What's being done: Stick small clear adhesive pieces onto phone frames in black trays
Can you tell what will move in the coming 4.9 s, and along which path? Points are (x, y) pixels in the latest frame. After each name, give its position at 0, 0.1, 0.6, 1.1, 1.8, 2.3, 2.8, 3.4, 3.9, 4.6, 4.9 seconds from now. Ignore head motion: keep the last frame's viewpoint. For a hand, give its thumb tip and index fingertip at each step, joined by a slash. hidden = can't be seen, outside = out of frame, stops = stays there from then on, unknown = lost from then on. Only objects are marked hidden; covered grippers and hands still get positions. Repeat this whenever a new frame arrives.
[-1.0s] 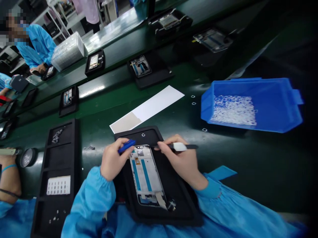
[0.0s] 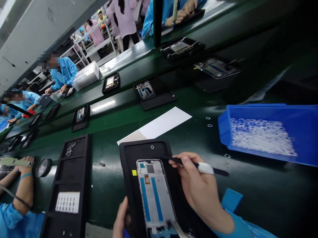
blue pen-shaped tool: (126, 233) (118, 210) (87, 122) (101, 159) (105, 166) (103, 163) (90, 160) (103, 163) (107, 166) (119, 168) (109, 192)
black tweezers with white wrap: (203, 167) (204, 165) (168, 152) (166, 151) (150, 144) (159, 151) (164, 156) (158, 162) (154, 175) (161, 172) (159, 172)
white adhesive backing sheet: (155, 128) (155, 128) (155, 128) (155, 128) (160, 131) (162, 132) stops
black tray with phone frame: (159, 197) (159, 195) (105, 111) (92, 116) stops
black tray with phone frame: hidden hidden (155, 191) (157, 197) (161, 202) (161, 202) (161, 202) (161, 200) (162, 203) stops
left hand: (142, 229)/(126, 193) (138, 225)/(122, 189) (97, 119)/(96, 120) (101, 164)/(101, 162) (102, 168)/(104, 164) (103, 165)/(103, 161) (100, 163)/(99, 161) (104, 168)/(105, 167) (126, 168)/(124, 167) (130, 163)/(134, 174) (110, 188)/(131, 187)
right hand: (181, 154)/(178, 157) (184, 150)/(178, 153) (161, 147)/(156, 140) (160, 151)/(154, 145) (152, 146)/(146, 140) (153, 150)/(148, 146) (154, 153)/(150, 148) (148, 159)/(144, 153) (142, 171)/(138, 166) (145, 173)/(144, 163) (142, 176)/(142, 164)

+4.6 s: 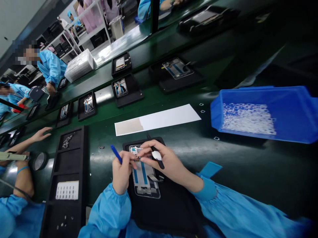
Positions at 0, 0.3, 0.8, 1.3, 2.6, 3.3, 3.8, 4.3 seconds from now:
blue pen-shaped tool: (117, 155) (108, 177) (113, 163) (117, 160) (125, 155) (134, 154) (141, 160) (148, 173)
left hand: (127, 150)/(131, 160) (109, 173)/(128, 172) (109, 153)/(122, 164) (113, 148)/(123, 161) (133, 155)/(133, 152) (141, 156)/(143, 153) (145, 158)/(148, 157) (134, 164)/(142, 161)
right hand: (141, 157)/(141, 149) (139, 161)/(139, 150) (141, 163)/(139, 152) (142, 162)/(140, 153) (153, 153)/(144, 149) (155, 154)/(146, 151) (158, 153)/(148, 152) (153, 147)/(147, 146)

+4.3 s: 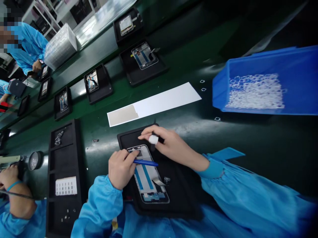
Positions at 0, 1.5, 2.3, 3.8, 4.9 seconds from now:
blue pen-shaped tool: (144, 163) (140, 127) (136, 138) (141, 139) hidden
black tweezers with white wrap: (154, 139) (153, 103) (159, 139) (158, 140) (185, 139)
black tray with phone frame: (157, 173) (157, 173) (157, 173) (157, 173) (148, 168)
left hand: (130, 156)/(137, 151) (128, 125)/(137, 117) (135, 142)/(134, 146) (137, 144)/(136, 143) unknown
right hand: (148, 136)/(142, 136) (139, 105)/(145, 108) (143, 139)/(148, 145) (145, 140)/(150, 147) (166, 133)/(162, 134)

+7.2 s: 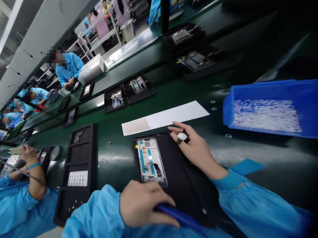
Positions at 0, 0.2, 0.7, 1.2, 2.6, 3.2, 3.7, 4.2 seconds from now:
blue pen-shaped tool: (176, 216) (111, 146) (108, 144) (109, 147) (104, 169) (116, 174) (116, 175) (120, 153)
black tweezers with white wrap: (182, 137) (174, 137) (172, 140) (167, 146) (152, 159) (154, 156) (153, 153) (264, 108)
left hand: (174, 218)/(172, 202) (114, 146)/(116, 145) (109, 145)/(109, 143) (118, 148)/(118, 148) (104, 165)/(124, 167) (125, 166)/(134, 168) (126, 168)/(134, 171) (132, 150)/(131, 150)
right hand: (171, 134)/(171, 123) (166, 136)/(164, 124) (165, 138)/(161, 130) (157, 142)/(152, 137) (141, 156)/(135, 149) (141, 156)/(139, 147) (143, 156)/(140, 149) (250, 108)/(238, 99)

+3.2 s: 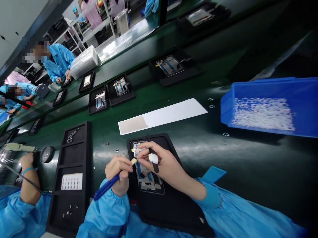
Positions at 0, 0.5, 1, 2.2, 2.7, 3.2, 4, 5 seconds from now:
blue pen-shaped tool: (113, 180) (114, 182) (117, 156) (135, 144) (137, 143) (141, 147) (152, 158) (151, 139)
black tweezers with white wrap: (154, 158) (153, 155) (269, 107) (163, 144) (163, 145) (162, 145) (186, 132) (165, 116)
black tray with phone frame: (162, 180) (162, 180) (162, 180) (166, 173) (166, 174) (166, 176) (161, 176) (161, 176)
left hand: (124, 173)/(133, 172) (125, 175)/(133, 175) (130, 151)/(128, 151) (144, 144)/(144, 143) (145, 144)/(146, 142) (149, 145)/(150, 143) (139, 151)/(147, 146) (147, 137)/(148, 130)
right hand: (140, 158)/(138, 149) (142, 159)/(139, 151) (254, 106)/(242, 97) (162, 143)/(154, 139) (162, 143)/(154, 139) (163, 144)/(154, 140) (174, 127)/(164, 123) (154, 118)/(159, 119)

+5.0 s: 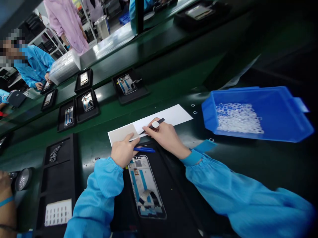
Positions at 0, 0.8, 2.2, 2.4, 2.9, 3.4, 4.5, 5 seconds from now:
blue pen-shaped tool: (143, 149) (136, 149) (141, 150) (140, 149) (113, 188) (105, 214) (76, 123) (70, 128)
black tweezers with white wrap: (155, 125) (165, 155) (159, 156) (159, 158) (189, 158) (197, 155) (159, 149) (161, 146)
black tray with phone frame: (157, 192) (157, 192) (157, 192) (157, 192) (157, 192) (145, 184) (89, 101) (89, 101)
black tray with phone frame: (87, 105) (87, 105) (87, 105) (87, 105) (87, 105) (87, 105) (68, 113) (57, 110)
left hand: (138, 147)/(139, 140) (138, 153)/(136, 158) (138, 155)/(136, 155) (138, 155)/(136, 155) (122, 185)/(121, 188) (118, 206)/(112, 184) (78, 124)/(75, 122) (69, 132)/(69, 127)
right hand: (143, 128)/(149, 129) (149, 152)/(155, 158) (146, 154)/(152, 161) (146, 155)/(152, 161) (169, 149)/(170, 151) (181, 144)/(175, 143) (148, 149)/(143, 149) (154, 144)/(142, 141)

